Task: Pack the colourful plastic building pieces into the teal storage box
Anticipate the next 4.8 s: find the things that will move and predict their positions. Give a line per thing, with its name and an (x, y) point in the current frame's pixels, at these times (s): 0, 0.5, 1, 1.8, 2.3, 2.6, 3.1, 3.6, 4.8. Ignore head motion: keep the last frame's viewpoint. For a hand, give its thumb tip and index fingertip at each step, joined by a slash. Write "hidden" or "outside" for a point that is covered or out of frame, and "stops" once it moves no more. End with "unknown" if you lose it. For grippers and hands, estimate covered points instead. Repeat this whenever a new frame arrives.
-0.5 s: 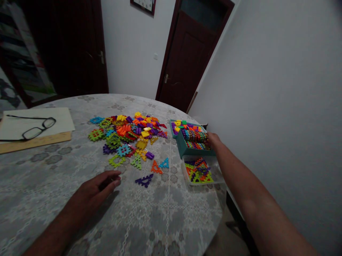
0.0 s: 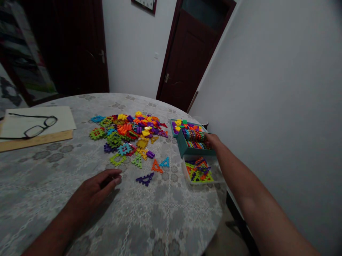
small purple block: (151, 154) (151, 154) (151, 154) (152, 158) (154, 159) (161, 152) (160, 150) (157, 150) (150, 160)
orange triangle piece: (157, 167) (157, 167) hidden hidden hidden hidden (163, 162) (154, 171) (154, 171)
left hand: (121, 178)/(122, 175) (120, 180)/(123, 176) (119, 182)/(124, 176) (119, 182)/(124, 178) (119, 182)/(124, 178) (119, 182)/(124, 177) (121, 180)/(122, 177) (123, 180)/(121, 175) (118, 148)/(110, 141)
right hand: (201, 134)/(203, 138) (209, 132)/(208, 133) (153, 161)/(150, 152) (153, 163)/(150, 156) (158, 160)/(155, 157) (164, 154)/(162, 151) (163, 151)/(163, 149) (161, 151)/(159, 149) (152, 156)/(152, 156)

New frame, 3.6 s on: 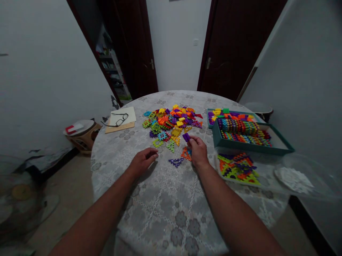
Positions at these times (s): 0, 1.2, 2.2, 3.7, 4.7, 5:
small purple block: (186, 137) (179, 145) hidden hidden hidden hidden
stack of colourful square pieces: hidden (156, 130) (161, 136) (154, 144) (150, 152) (152, 152)
light blue square piece: (163, 136) (163, 136) (163, 136) (171, 144) (153, 151) hidden
left hand: (158, 156)/(158, 154) (158, 134)/(153, 128) (159, 140)/(159, 140) (152, 144)/(153, 140) (148, 155)/(153, 147) (147, 156)/(152, 149)
right hand: (190, 139)/(189, 137) (180, 142)/(182, 142) (199, 120)/(198, 116) (171, 146)/(171, 140) (158, 153)/(152, 148) (162, 155)/(160, 152)

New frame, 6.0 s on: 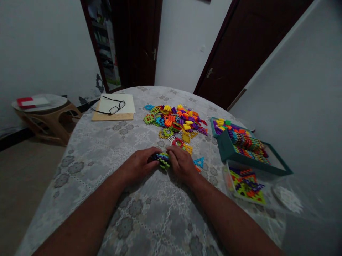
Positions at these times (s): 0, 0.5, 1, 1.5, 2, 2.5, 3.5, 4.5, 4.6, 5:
stack of colourful square pieces: (162, 160) (162, 160) (161, 160) (162, 159) (161, 160) (161, 158) (173, 153) (261, 146) stops
red square piece: (178, 143) (177, 145) (178, 145) (164, 151) (164, 152) hidden hidden hidden hidden hidden
left hand: (158, 163)/(163, 154) (157, 163)/(162, 156) (158, 163)/(163, 157) (158, 163)/(162, 154) (157, 163)/(163, 150) (155, 164)/(164, 153) (159, 160)/(159, 146) (159, 160)/(159, 153) stops
right hand: (170, 152)/(164, 150) (180, 149)/(179, 148) (178, 149)/(178, 149) (170, 154)/(168, 156) (170, 156)/(166, 156) (165, 164)/(162, 151) (170, 160)/(172, 153) (263, 146)/(268, 146) (262, 145)/(266, 146) unknown

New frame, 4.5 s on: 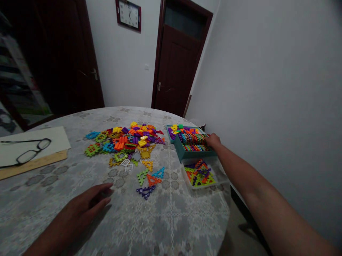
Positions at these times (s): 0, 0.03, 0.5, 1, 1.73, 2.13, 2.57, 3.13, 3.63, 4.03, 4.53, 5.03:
left hand: (111, 197)/(113, 187) (111, 198)/(113, 188) (110, 198)/(113, 188) (111, 198)/(114, 188) (110, 198)/(113, 188) (111, 200)/(115, 189) (109, 202)/(116, 189) (103, 196)/(109, 186) (110, 201)/(114, 188) (112, 204)/(116, 193) (106, 205)/(116, 188) (108, 204)/(119, 183)

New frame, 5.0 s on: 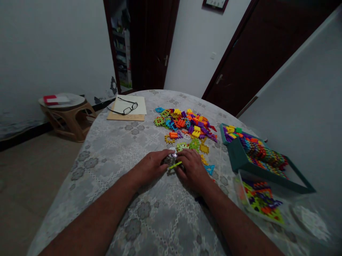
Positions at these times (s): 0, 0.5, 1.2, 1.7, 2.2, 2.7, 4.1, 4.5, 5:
stack of green, white and red square pieces: (173, 163) (174, 160) (171, 160) (172, 160) (173, 160) (172, 159) (176, 172) stops
left hand: (165, 167)/(175, 154) (166, 166)/(174, 160) (169, 163)/(171, 162) (168, 163)/(171, 161) (165, 159)/(171, 157) (164, 161)/(172, 157) (170, 173)/(172, 171) (170, 174)/(175, 170) (172, 177)/(175, 174)
right hand: (177, 167)/(174, 160) (179, 164)/(175, 160) (177, 165)/(174, 163) (179, 161)/(177, 160) (181, 160)/(179, 159) (179, 161)/(178, 158) (186, 174)/(182, 165) (184, 180)/(176, 166) (197, 163)/(197, 161)

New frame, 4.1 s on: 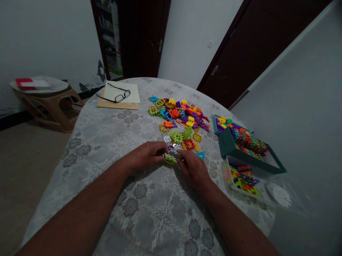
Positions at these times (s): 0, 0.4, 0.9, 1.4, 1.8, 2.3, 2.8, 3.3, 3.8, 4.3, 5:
stack of green, white and red square pieces: (170, 158) (169, 158) (168, 159) (169, 159) (169, 160) (169, 156) (171, 154) (170, 156) (231, 143) (277, 151) (266, 147)
red square piece: (189, 144) (189, 144) (190, 145) (183, 151) (174, 153) (171, 151) hidden hidden hidden hidden hidden
left hand: (164, 159)/(166, 157) (165, 160)/(169, 156) (166, 162)/(169, 160) (166, 163)/(169, 157) (165, 160)/(172, 148) (164, 157)/(172, 150) (168, 156)/(170, 152) (169, 159)/(175, 150) (169, 155)/(169, 150) (167, 156)/(168, 151) (165, 157)/(166, 152)
right hand: (179, 160)/(176, 152) (178, 165)/(170, 152) (190, 150)/(190, 148) (187, 157)/(185, 156) (180, 160)/(176, 158) (176, 156)/(173, 155) (170, 162)/(170, 151) (171, 162)/(169, 154) (235, 142)/(232, 141) (280, 151)/(281, 155) (267, 147)/(271, 149)

